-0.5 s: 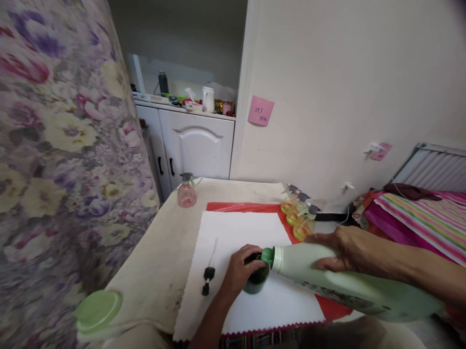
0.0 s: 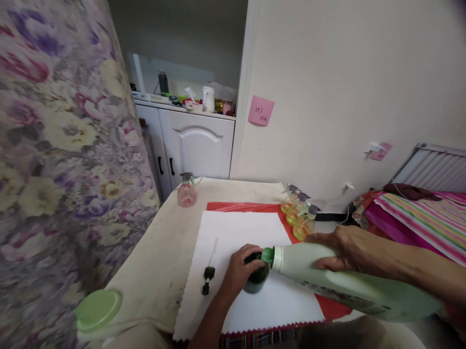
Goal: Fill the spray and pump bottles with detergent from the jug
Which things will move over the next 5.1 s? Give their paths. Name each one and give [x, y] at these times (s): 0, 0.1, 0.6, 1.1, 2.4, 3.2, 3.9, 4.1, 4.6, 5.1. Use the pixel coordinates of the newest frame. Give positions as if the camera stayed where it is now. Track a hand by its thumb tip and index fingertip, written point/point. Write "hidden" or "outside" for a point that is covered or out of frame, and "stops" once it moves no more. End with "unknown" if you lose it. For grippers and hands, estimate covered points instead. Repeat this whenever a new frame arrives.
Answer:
right hand: [319, 267]/[315, 256] [319, 266]/[315, 256] [317, 267]/[311, 253] [317, 267]/[304, 245] [318, 267]/[305, 246] [317, 266]/[308, 249] [317, 265]/[308, 248] [318, 266]/[309, 249] [317, 267]/[307, 248] [318, 266]/[306, 246]

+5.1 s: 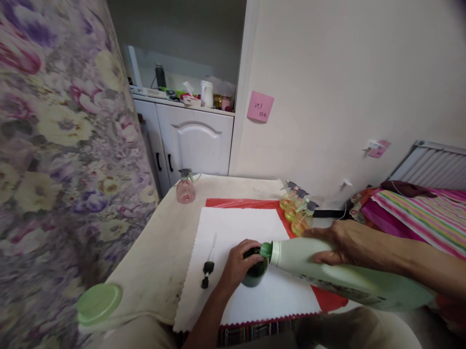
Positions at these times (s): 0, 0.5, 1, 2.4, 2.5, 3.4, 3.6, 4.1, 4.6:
pale green detergent jug: [343, 272] [343, 273] [343, 272] [331, 267] [322, 251] [250, 213] stops
right hand: [315, 260]/[303, 241] [314, 261]/[305, 243] [314, 260]/[307, 245] [331, 245]/[323, 226] [328, 235]/[324, 216] [260, 215]/[266, 202] [262, 218]/[268, 204] [266, 282]/[269, 249] [262, 291]/[263, 255]

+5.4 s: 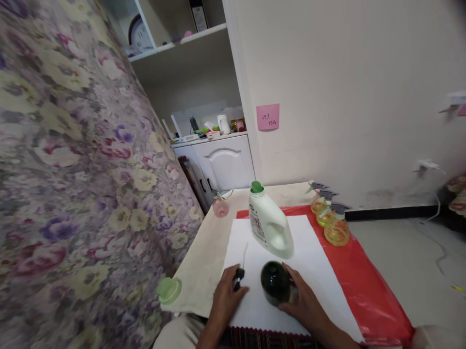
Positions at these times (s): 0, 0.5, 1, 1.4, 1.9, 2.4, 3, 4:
dark pump head with dip tube: [240, 274] [237, 272] [231, 282] [273, 305] [277, 291] [263, 293] [246, 256] [272, 264]
left hand: [243, 287]/[240, 266] [236, 277]/[237, 269] [223, 284]/[225, 280] [261, 303]/[266, 298] [267, 304]/[264, 289] [267, 300]/[260, 284] [254, 262]/[245, 248] [279, 268]/[276, 266]
right hand: [284, 305]/[283, 264] [285, 304]/[283, 264] [289, 293]/[289, 266] [293, 289]/[286, 284] [301, 282]/[294, 282] [291, 297]/[285, 288] [293, 291]/[288, 286] [283, 299]/[285, 264]

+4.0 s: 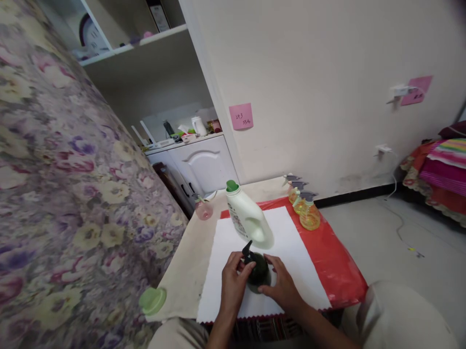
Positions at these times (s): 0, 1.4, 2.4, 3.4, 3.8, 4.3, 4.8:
dark green bottle: [258, 272] [263, 288] [263, 285] [266, 290] [267, 293] [268, 295] [268, 301]
dark pump head with dip tube: [250, 258] [248, 266] [249, 261] [247, 266] [247, 271] [247, 275] [246, 279]
left hand: [254, 261]/[253, 260] [251, 271]/[247, 255] [252, 268]/[243, 253] [256, 272]/[255, 262] [259, 273]/[257, 266] stops
right hand: [263, 289]/[264, 256] [265, 313]/[262, 265] [264, 314]/[263, 262] [266, 324]/[259, 267] [267, 330]/[258, 270] [268, 332]/[258, 270] [268, 339]/[256, 273]

